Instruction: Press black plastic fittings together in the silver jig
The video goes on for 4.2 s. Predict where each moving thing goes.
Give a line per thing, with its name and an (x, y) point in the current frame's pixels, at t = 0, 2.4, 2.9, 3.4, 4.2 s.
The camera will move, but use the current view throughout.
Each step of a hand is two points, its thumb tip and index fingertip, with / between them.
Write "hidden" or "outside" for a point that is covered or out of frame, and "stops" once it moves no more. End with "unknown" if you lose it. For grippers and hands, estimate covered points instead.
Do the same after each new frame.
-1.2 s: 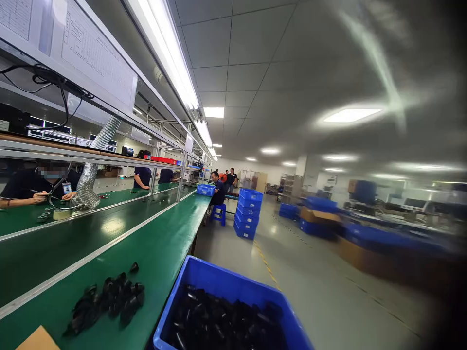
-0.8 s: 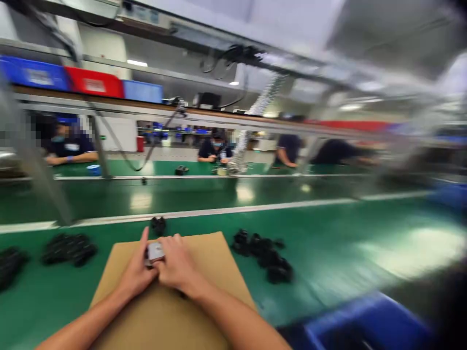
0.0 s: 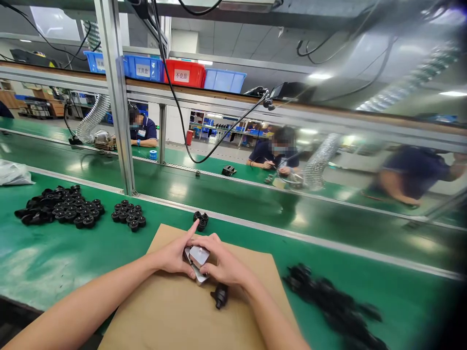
small square silver press block: (198, 256) (224, 246) stops
black plastic fitting: hidden (226, 229) (237, 231) (241, 225) (210, 278)
right hand: (209, 271)/(190, 246) (228, 233)/(231, 224) (237, 230)/(236, 222) (240, 228)/(241, 218) (207, 288)/(202, 283)

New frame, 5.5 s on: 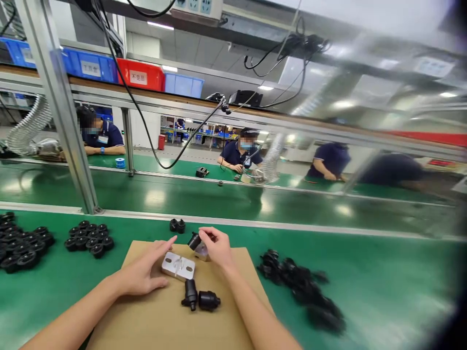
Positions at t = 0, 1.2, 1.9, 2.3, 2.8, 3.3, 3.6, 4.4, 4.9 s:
small square silver press block: (202, 251) (202, 251) hidden hidden hidden (202, 249) (202, 246) (203, 244) (192, 239)
left hand: (165, 280)/(175, 239) (169, 271)/(177, 238) (171, 264)/(176, 236) (170, 263)/(176, 236) (171, 263)/(176, 236) (170, 271)/(177, 239) stops

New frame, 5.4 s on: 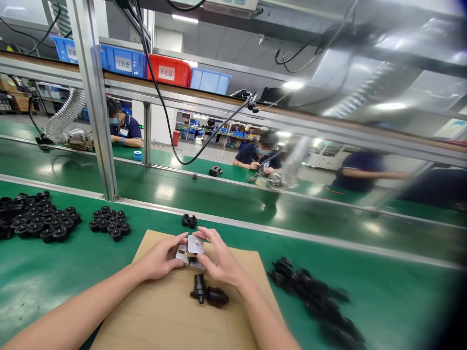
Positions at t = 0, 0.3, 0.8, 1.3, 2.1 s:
right hand: (202, 256)/(199, 230) (202, 258)/(193, 236) (198, 267)/(194, 235) (196, 270)/(194, 232) (192, 276)/(194, 232)

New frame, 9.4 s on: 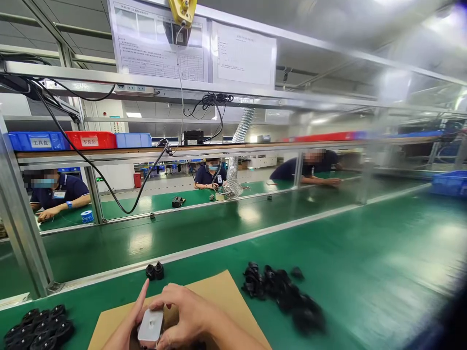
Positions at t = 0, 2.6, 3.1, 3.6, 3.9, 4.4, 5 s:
small square silver press block: (150, 327) (152, 311) (175, 293) (187, 298) (187, 294) (187, 291) (191, 288)
black plastic fitting: hidden hidden hidden hidden (143, 310) outside hidden
right hand: outside/(147, 316) outside/(146, 293) (168, 323)/(164, 277) (183, 323)/(177, 289) (183, 315)/(178, 286) (184, 307)/(178, 285) (181, 295)/(182, 281)

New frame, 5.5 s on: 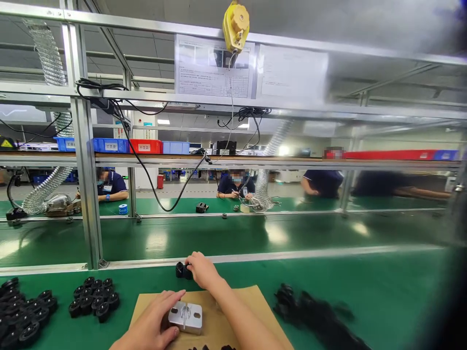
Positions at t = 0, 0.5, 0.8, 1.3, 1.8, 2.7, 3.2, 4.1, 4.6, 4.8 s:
small square silver press block: hidden hidden hidden (226, 291) (226, 291) (226, 291) (221, 296) (216, 288) (191, 293) (191, 299)
black plastic fitting: (188, 271) (200, 288) (195, 297) (192, 308) (193, 303) (192, 302) (189, 309) (189, 309) (189, 309) hidden
left hand: (167, 332)/(184, 292) (176, 330)/(184, 290) (180, 327)/(184, 289) (180, 325)/(184, 287) (181, 318)/(183, 286) (181, 316)/(182, 285) (178, 317)/(181, 283) stops
right hand: (191, 265)/(187, 265) (202, 276)/(202, 283) (196, 285)/(197, 290) (192, 295)/(193, 298) (193, 312)/(189, 295) (193, 311)/(185, 293) (226, 306)/(217, 286) (218, 299)/(215, 267) (200, 309)/(188, 282) (200, 313)/(185, 290)

